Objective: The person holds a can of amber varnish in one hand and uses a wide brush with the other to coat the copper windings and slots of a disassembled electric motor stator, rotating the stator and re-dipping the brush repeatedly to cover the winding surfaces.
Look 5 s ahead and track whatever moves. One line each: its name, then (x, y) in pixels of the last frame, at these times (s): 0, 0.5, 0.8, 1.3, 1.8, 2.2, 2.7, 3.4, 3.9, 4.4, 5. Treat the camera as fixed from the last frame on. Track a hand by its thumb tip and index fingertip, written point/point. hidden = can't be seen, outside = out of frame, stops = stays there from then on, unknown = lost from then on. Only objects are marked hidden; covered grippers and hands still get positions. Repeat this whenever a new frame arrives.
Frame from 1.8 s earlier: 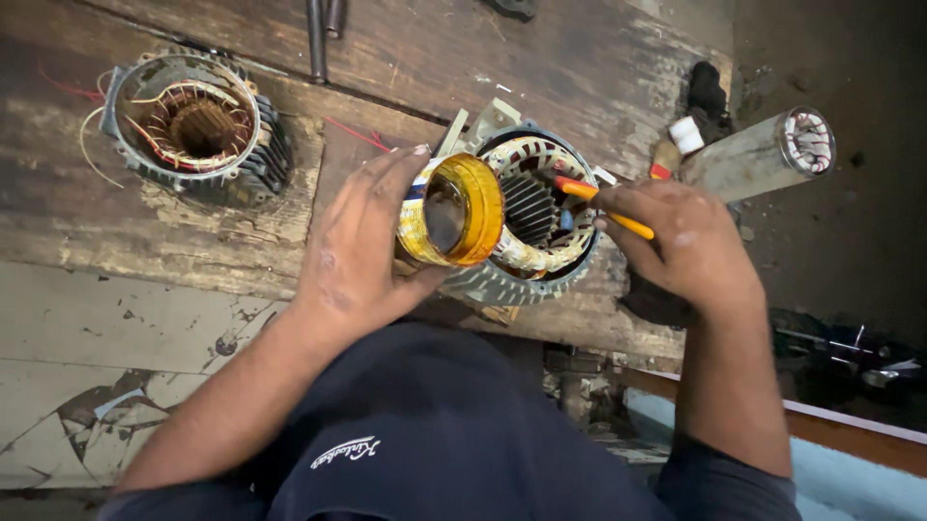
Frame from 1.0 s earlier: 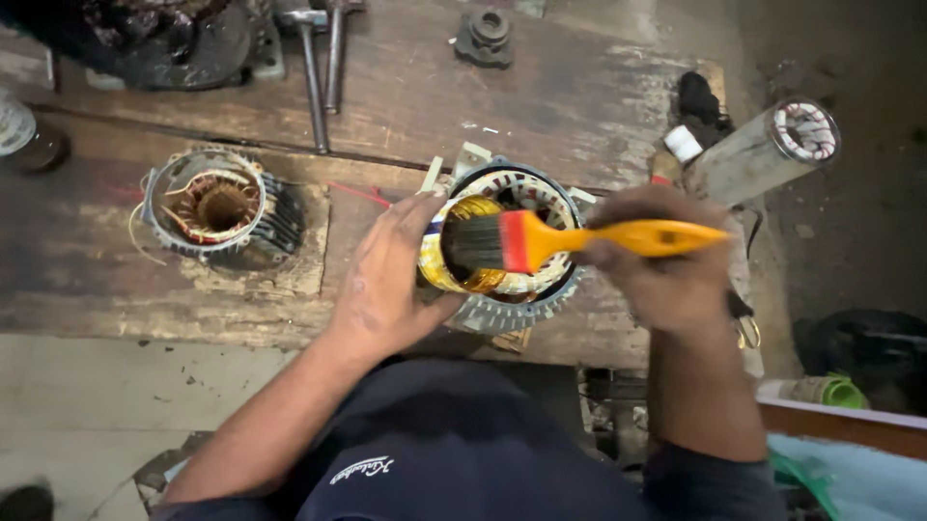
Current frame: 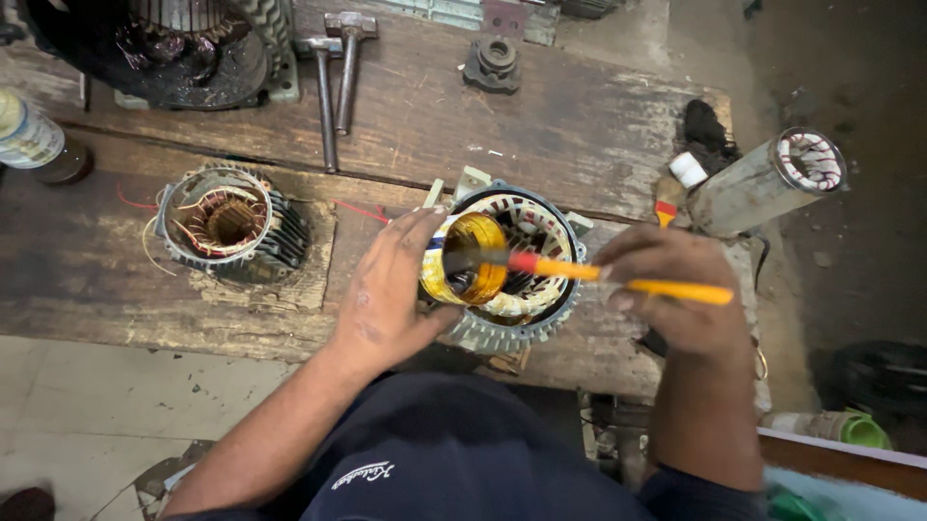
open can of amber varnish: (465, 259) (442, 236) (400, 232) (391, 236) (395, 240) (393, 245) (411, 251) (404, 258) (422, 256) (431, 251) (454, 247)
wide paintbrush with orange handle and red band: (577, 271) (651, 252) (589, 254) (551, 248) (550, 258) (546, 267) (547, 263) (533, 248) (523, 238) (608, 216) (521, 238)
left hand: (453, 314)/(435, 212) (439, 283)/(411, 187) (407, 276)/(371, 189) (406, 279)/(363, 195) (405, 283)/(367, 201) (405, 288)/(364, 206) (422, 294)/(385, 214) (419, 298)/(373, 222) (430, 305)/(388, 220) (432, 301)/(395, 213) (456, 288)/(433, 202)
right hand: (620, 306)/(615, 279) (697, 256)/(693, 232) (618, 258)/(622, 242) (542, 258)/(562, 244) (530, 280)/(550, 268) (539, 284)/(562, 268) (547, 279)/(550, 256) (545, 266)/(546, 245) (524, 257)/(520, 237) (600, 205)/(606, 195) (519, 246)/(533, 223)

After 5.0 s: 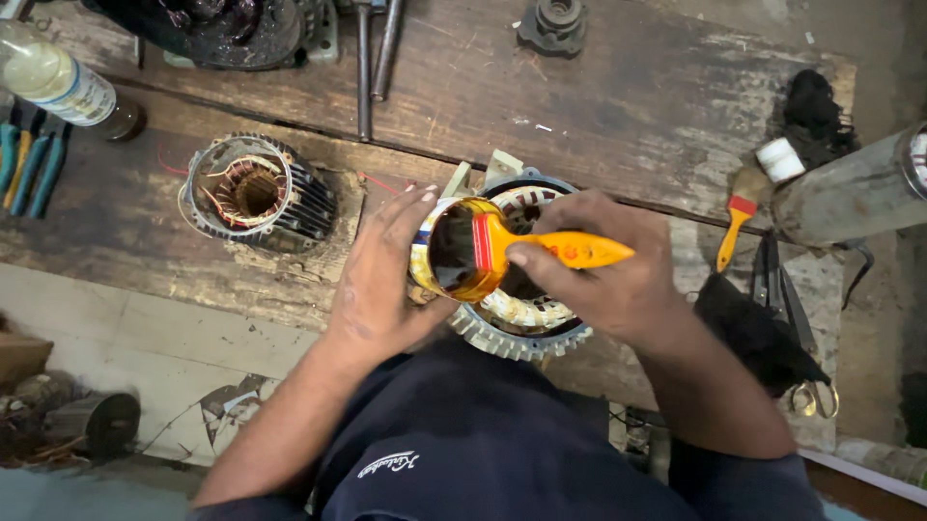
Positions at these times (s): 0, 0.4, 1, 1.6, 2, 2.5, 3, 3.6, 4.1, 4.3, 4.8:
open can of amber varnish: (453, 249) (449, 240) (453, 231) (411, 206) (410, 211) (404, 214) (390, 217) (380, 236) (387, 233) (367, 216) (338, 173)
wide paintbrush with orange handle and red band: (529, 247) (617, 218) (637, 217) (612, 239) (599, 254) (589, 250) (582, 241) (588, 265) (491, 245) (425, 225) (480, 211)
left hand: (456, 291)/(427, 199) (448, 284)/(416, 191) (453, 275)/(419, 182) (430, 250)/(380, 162) (430, 253)/(379, 167) (430, 257)/(370, 169) (414, 260)/(353, 174) (395, 281)/(340, 190) (394, 287)/(349, 176) (373, 266)/(333, 157) (331, 231)/(309, 111)
right hand: (526, 256)/(545, 231) (648, 203)/(662, 187) (690, 204)/(701, 193) (629, 252)/(633, 229) (613, 267)/(618, 252) (592, 251)/(592, 242) (584, 245)/(584, 234) (613, 252)/(613, 241) (497, 247)/(521, 220) (424, 232)/(439, 206) (501, 206)/(519, 198)

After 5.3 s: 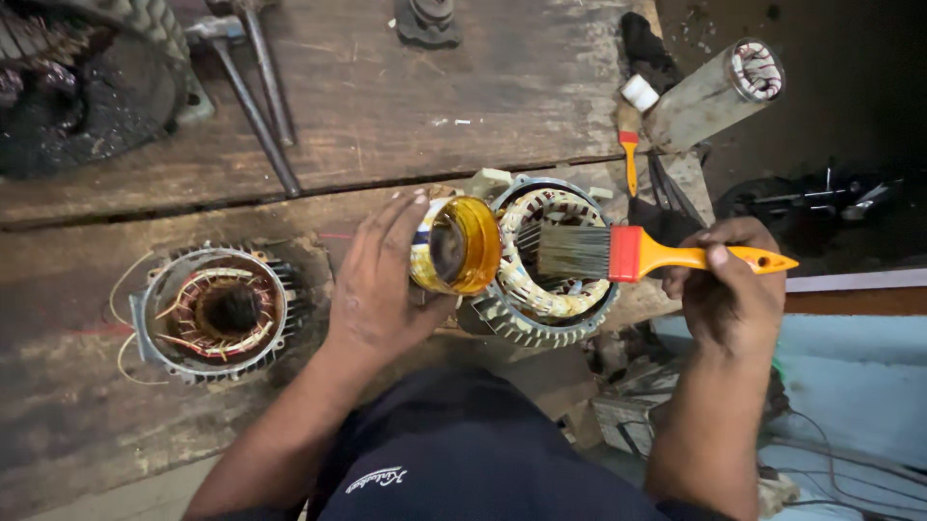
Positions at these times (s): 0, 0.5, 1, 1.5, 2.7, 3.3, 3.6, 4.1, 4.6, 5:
open can of amber varnish: (455, 246) (412, 236) (397, 235) (399, 229) (420, 242) (416, 283) (415, 276) (426, 255) stops
wide paintbrush with orange handle and red band: (663, 256) (631, 256) (579, 226) (551, 228) (637, 232) (644, 225) (587, 229) (549, 233) (564, 245) (582, 257)
left hand: (449, 297)/(420, 203) (427, 280)/(365, 200) (420, 277)/(349, 201) (421, 270)/(350, 193) (446, 277)/(377, 204) (460, 316)/(380, 260) (453, 310)/(381, 243) (445, 288)/(389, 210) (439, 297)/(391, 211) (439, 298)/(393, 211)
right hand: (719, 253)/(713, 246) (663, 256)/(663, 252) (594, 228)/(593, 219) (560, 218)/(558, 213) (646, 227)/(640, 219) (632, 224)/(638, 216) (566, 239)/(582, 229) (536, 236)/(546, 227) (563, 240)/(563, 236) (589, 252)/(594, 244)

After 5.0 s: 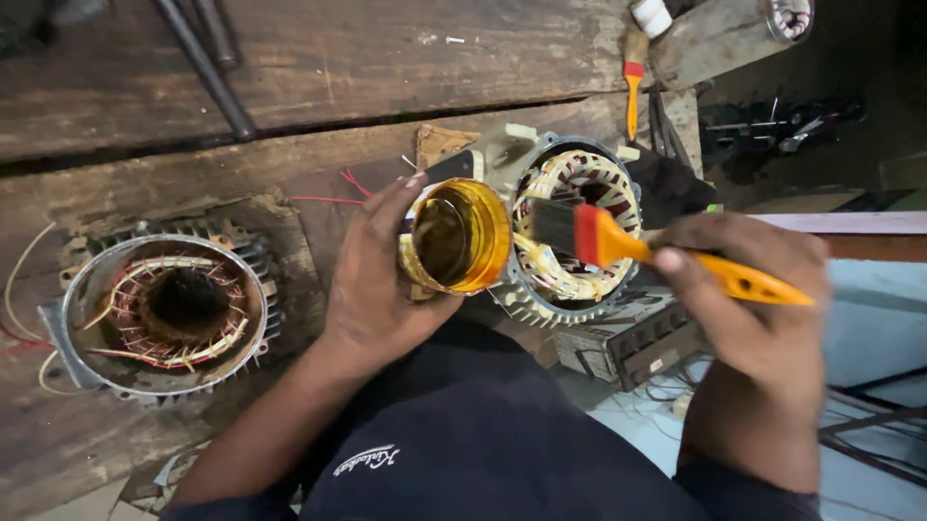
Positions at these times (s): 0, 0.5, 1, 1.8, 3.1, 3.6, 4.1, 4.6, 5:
open can of amber varnish: (455, 237) (444, 240) (461, 252) (639, 305) (550, 291) (516, 271) (524, 256) (568, 255) (634, 264)
wide paintbrush with orange handle and red band: (652, 255) (663, 294) (637, 325) (746, 294) (661, 221) (697, 238) (728, 275) (700, 287) (799, 301)
left hand: (458, 284)/(410, 184) (456, 283)/(398, 188) (469, 291)/(424, 199) (618, 333)/(643, 283) (542, 320)/(541, 270) (519, 312)/(491, 238) (520, 297)/(507, 215) (558, 300)/(565, 213) (590, 311)/(649, 214)
right hand: (663, 251)/(668, 240) (690, 301)/(685, 286) (651, 352)/(654, 330) (750, 300)/(753, 274) (692, 212)/(683, 195) (711, 232)/(707, 210) (743, 279)/(744, 263) (718, 295)/(727, 283) (831, 313)/(853, 289)

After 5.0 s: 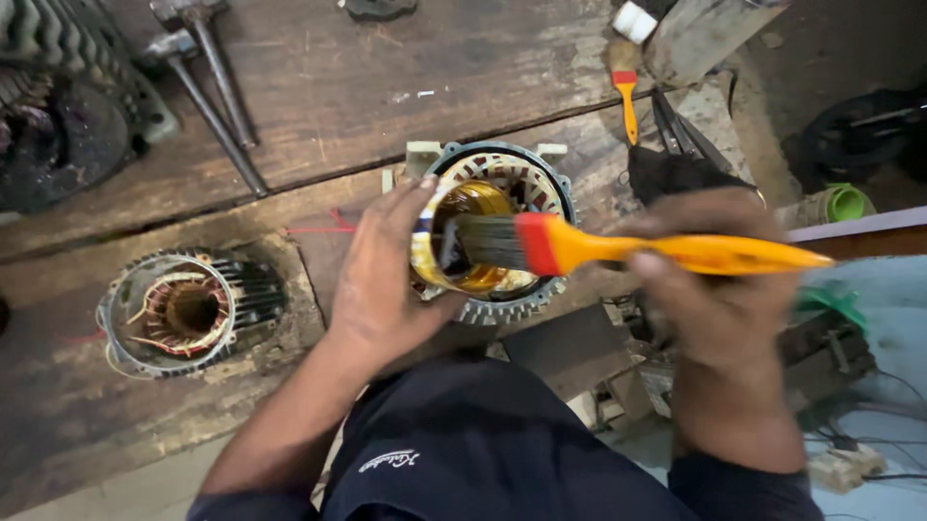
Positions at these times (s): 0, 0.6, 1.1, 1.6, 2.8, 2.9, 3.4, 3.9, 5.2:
open can of amber varnish: (462, 237) (449, 252) (415, 261) (400, 261) (392, 222) (376, 202) (334, 182) (315, 189) (407, 185)
wide paintbrush with orange handle and red band: (616, 249) (597, 238) (603, 294) (595, 319) (620, 282) (652, 266) (558, 233) (554, 204) (609, 145)
left hand: (456, 292)/(424, 183) (436, 303)/(415, 201) (419, 306)/(375, 212) (406, 311)/(364, 216) (408, 268)/(352, 172) (403, 236)/(332, 146) (365, 232)/(286, 144) (369, 234)/(274, 156) (422, 233)/(368, 126)
right hand: (652, 258)/(674, 228) (635, 232)/(651, 215) (648, 299)/(653, 283) (626, 341)/(628, 327) (643, 281)/(665, 272) (663, 263)/(684, 257) (550, 236)/(575, 217) (537, 213)/(558, 206) (638, 138)/(657, 132)

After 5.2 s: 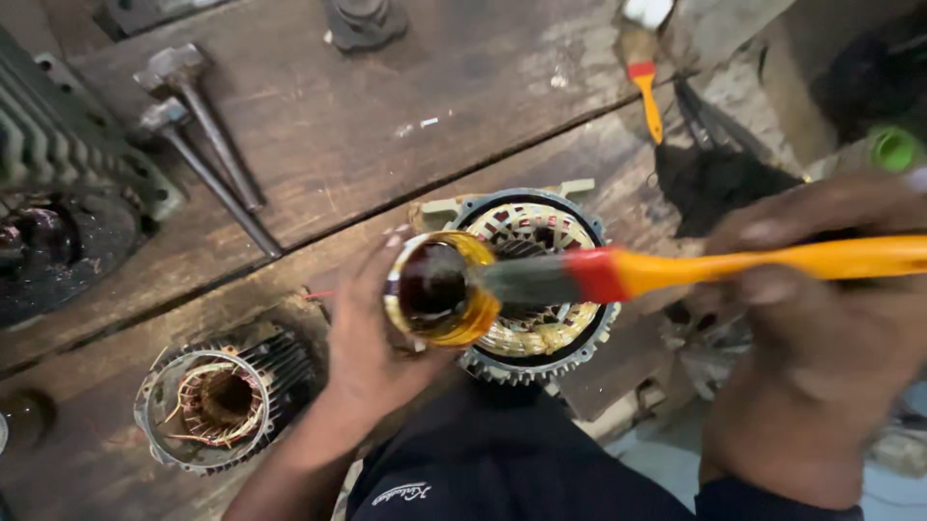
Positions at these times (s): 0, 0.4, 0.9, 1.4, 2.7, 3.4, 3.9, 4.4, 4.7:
open can of amber varnish: (442, 289) (489, 309) (522, 312) (542, 321) (501, 307) (497, 309) (499, 299) (549, 292) (570, 302)
wide paintbrush with orange handle and red band: (695, 269) (555, 311) (650, 293) (722, 311) (701, 374) (703, 360) (710, 256) (708, 273) (741, 220)
left hand: (463, 330)/(392, 242) (496, 350)/(449, 260) (506, 354)/(483, 271) (517, 361)/(503, 272) (493, 348)/(463, 265) (492, 344)/(460, 264) (494, 339)/(459, 249) (545, 332)/(516, 251) (566, 345)/(542, 269)
right hand: (739, 272)/(757, 249) (555, 313)/(566, 286) (662, 277)/(696, 267) (771, 299)/(810, 292) (740, 373)/(760, 387) (720, 348)/(742, 351) (742, 239)/(757, 236) (736, 299)/(730, 276) (764, 232)/(760, 211)

